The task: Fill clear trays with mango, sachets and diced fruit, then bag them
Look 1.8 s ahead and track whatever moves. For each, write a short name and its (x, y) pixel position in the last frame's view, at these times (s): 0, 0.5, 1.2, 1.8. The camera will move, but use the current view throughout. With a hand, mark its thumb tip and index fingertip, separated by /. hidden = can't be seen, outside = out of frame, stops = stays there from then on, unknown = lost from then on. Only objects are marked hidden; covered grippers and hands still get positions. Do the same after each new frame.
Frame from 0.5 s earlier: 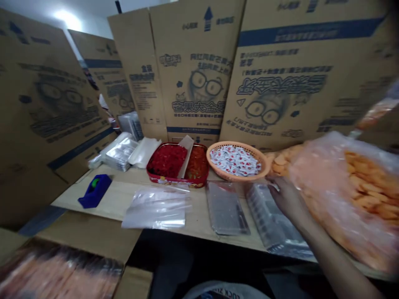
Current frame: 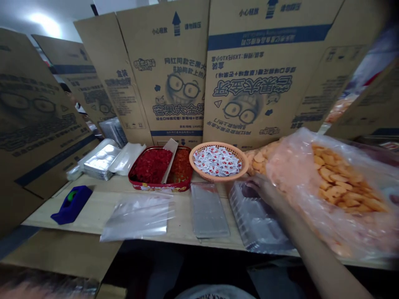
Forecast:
right hand: (248, 182)/(246, 184) (262, 172)/(257, 173) unknown

